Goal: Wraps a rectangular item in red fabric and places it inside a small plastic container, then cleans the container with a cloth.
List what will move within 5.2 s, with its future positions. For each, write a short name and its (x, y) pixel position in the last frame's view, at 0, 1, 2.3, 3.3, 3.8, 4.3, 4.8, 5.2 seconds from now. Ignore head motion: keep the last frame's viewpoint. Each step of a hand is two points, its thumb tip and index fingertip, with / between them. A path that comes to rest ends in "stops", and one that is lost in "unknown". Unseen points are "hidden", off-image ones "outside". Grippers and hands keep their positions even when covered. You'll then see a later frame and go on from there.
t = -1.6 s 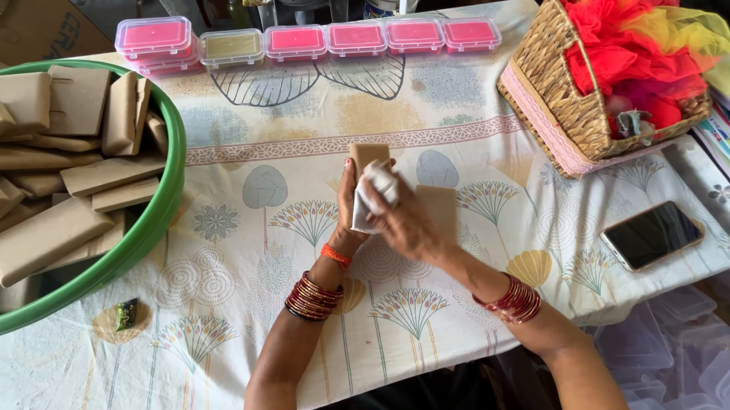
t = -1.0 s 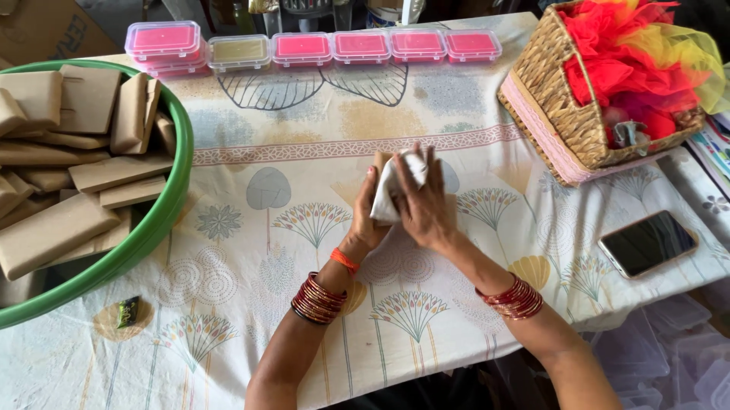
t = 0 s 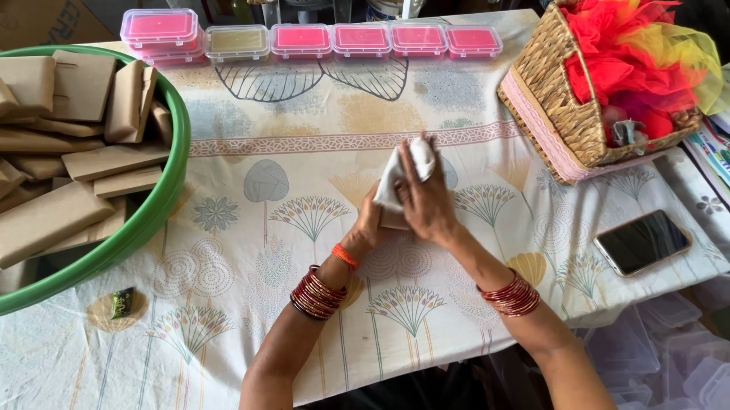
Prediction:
white cloth: (403, 172) (391, 185) (399, 186) (419, 167) (422, 166) (422, 164) (420, 165) (389, 192)
brown rectangular bar: (395, 200) (399, 169) (396, 170) (402, 191) (404, 193) (404, 190) (404, 190) (400, 169)
left hand: (394, 183)/(399, 176) (392, 192)/(406, 165) (381, 170)/(410, 167) (391, 171)/(417, 173) (393, 170)/(420, 171) (391, 168)/(419, 171) (388, 171)/(411, 170) (365, 166)/(408, 169)
right hand: (397, 187)/(393, 150) (387, 200)/(385, 167) (388, 205)/(398, 166) (408, 178)/(423, 139) (411, 176)/(426, 138) (406, 180)/(426, 139) (407, 182)/(419, 142) (380, 217)/(379, 176)

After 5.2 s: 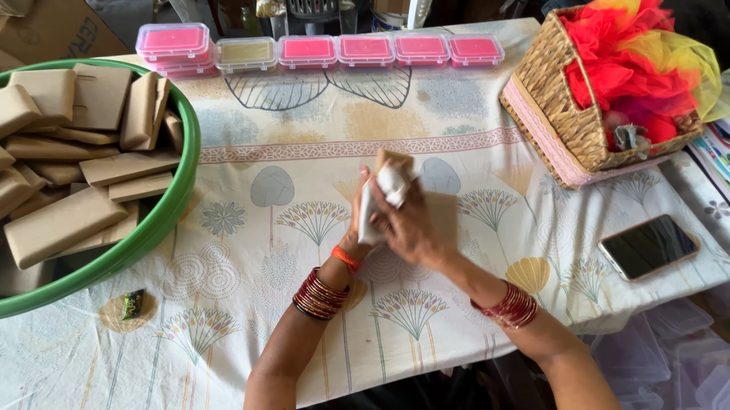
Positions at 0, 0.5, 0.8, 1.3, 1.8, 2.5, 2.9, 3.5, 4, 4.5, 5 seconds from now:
white cloth: (381, 196) (379, 200) (402, 182) (413, 173) (411, 170) (388, 193) (414, 169) (416, 170) (416, 168) (405, 175) (399, 180)
brown rectangular bar: (392, 173) (386, 173) (390, 186) (397, 199) (396, 197) (388, 173) (399, 199) (400, 199) (401, 200) (392, 193) (387, 187)
left hand: (358, 171)/(400, 173) (353, 172)/(396, 178) (372, 175)/(406, 173) (387, 180)/(412, 175) (383, 175)/(409, 173) (369, 176)/(398, 170) (386, 176)/(411, 175) (387, 178)/(414, 181) (386, 177)/(409, 177) (376, 177)/(402, 172) (374, 173)/(398, 169)
right hand: (373, 221)/(371, 180) (368, 227)/(367, 186) (396, 196)/(407, 159) (399, 190)/(414, 150) (402, 184)/(416, 146) (378, 213)/(387, 175) (403, 183)/(419, 147) (410, 182)/(425, 145) (405, 184)/(422, 145) (392, 192)/(406, 154) (387, 196)/(399, 157)

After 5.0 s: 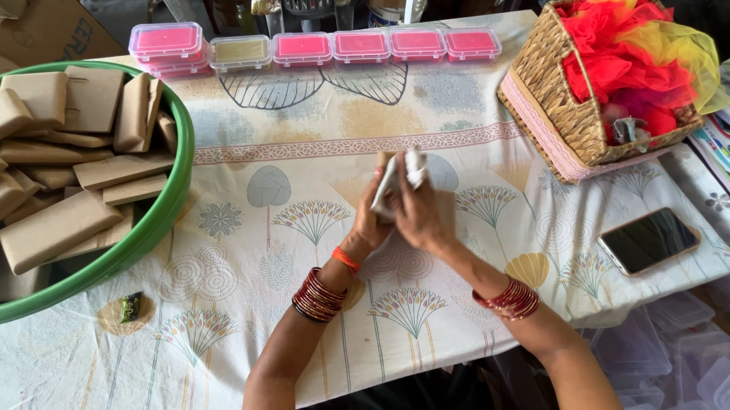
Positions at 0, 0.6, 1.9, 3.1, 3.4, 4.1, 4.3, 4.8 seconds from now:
white cloth: (398, 178) (407, 169) (400, 189) (375, 204) (402, 173) (409, 176) (376, 212) (379, 209)
brown rectangular bar: (387, 186) (394, 196) (377, 177) (383, 172) (390, 203) (395, 209) (395, 177) (389, 175)
left hand: (373, 172)/(398, 167) (380, 176)/(396, 174) (377, 173)/(365, 153) (360, 171)/(387, 164) (376, 174)/(399, 172) (388, 180)/(412, 184) (367, 183)/(393, 187) (366, 172)/(394, 169)
right hand: (386, 194)/(398, 155) (400, 185)/(412, 148) (398, 207)/(404, 165) (362, 230)/(367, 185) (386, 192)/(395, 151) (392, 198)/(407, 153) (362, 247)/(360, 198) (365, 240)/(365, 193)

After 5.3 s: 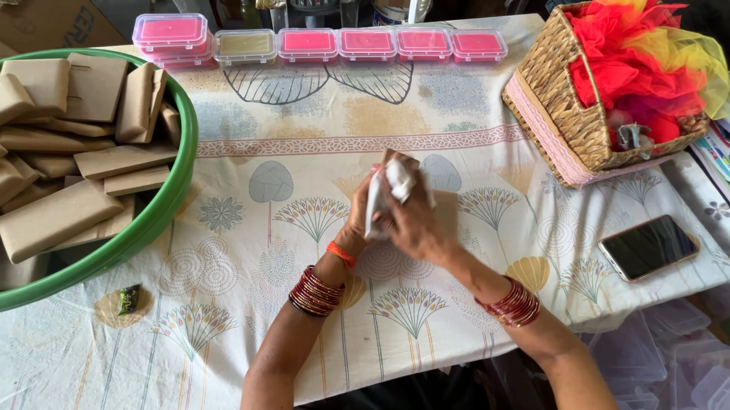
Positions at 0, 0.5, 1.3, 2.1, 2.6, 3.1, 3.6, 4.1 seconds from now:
white cloth: (390, 189) (410, 170) (375, 205) (419, 167) (410, 170) (419, 166) (482, 158) (477, 160)
brown rectangular bar: (394, 174) (396, 205) (374, 169) (404, 208) (390, 194) (392, 188) (397, 185) (382, 188)
brown rectangular bar: (444, 216) (444, 216) (444, 216) (444, 216) (444, 216) (444, 216) (444, 216) (462, 215)
left hand: (378, 171)/(402, 166) (386, 175)/(407, 179) (350, 160)/(375, 156) (395, 175)/(417, 181) (367, 167)/(402, 168) (381, 171)/(402, 170) (420, 205)/(405, 162) (476, 240)/(451, 192)
right hand: (372, 219)/(382, 169) (396, 186)/(413, 143) (368, 236)/(365, 187) (404, 185)/(427, 142) (392, 198)/(407, 148) (403, 178)/(425, 140) (521, 143)/(504, 133) (506, 142)/(487, 138)

